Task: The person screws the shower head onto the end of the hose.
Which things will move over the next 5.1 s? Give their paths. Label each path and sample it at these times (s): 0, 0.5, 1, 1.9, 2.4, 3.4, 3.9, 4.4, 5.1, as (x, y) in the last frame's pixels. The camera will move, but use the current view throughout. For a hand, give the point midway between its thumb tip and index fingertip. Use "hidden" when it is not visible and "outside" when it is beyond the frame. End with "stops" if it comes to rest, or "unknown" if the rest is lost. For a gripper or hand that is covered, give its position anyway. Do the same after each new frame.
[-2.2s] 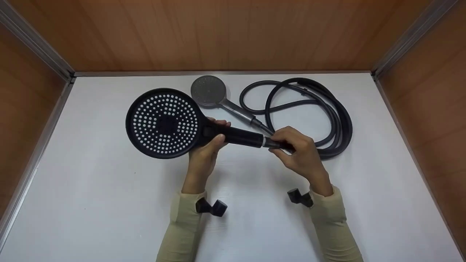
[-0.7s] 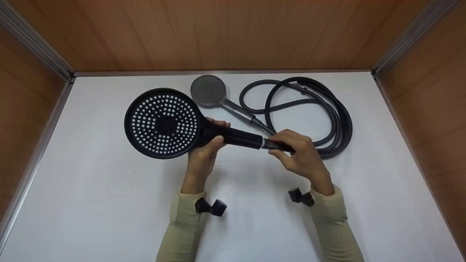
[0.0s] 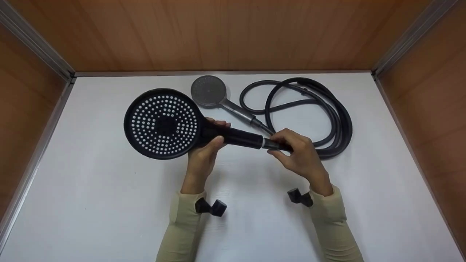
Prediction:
black shower head: (183, 127) (184, 128) (184, 127) (184, 128) (184, 128) (182, 131) (180, 135) (181, 135) (178, 138)
left hand: (216, 130) (216, 130) (218, 129) (216, 129) (216, 130) (219, 126) (225, 130) (225, 133) (222, 135)

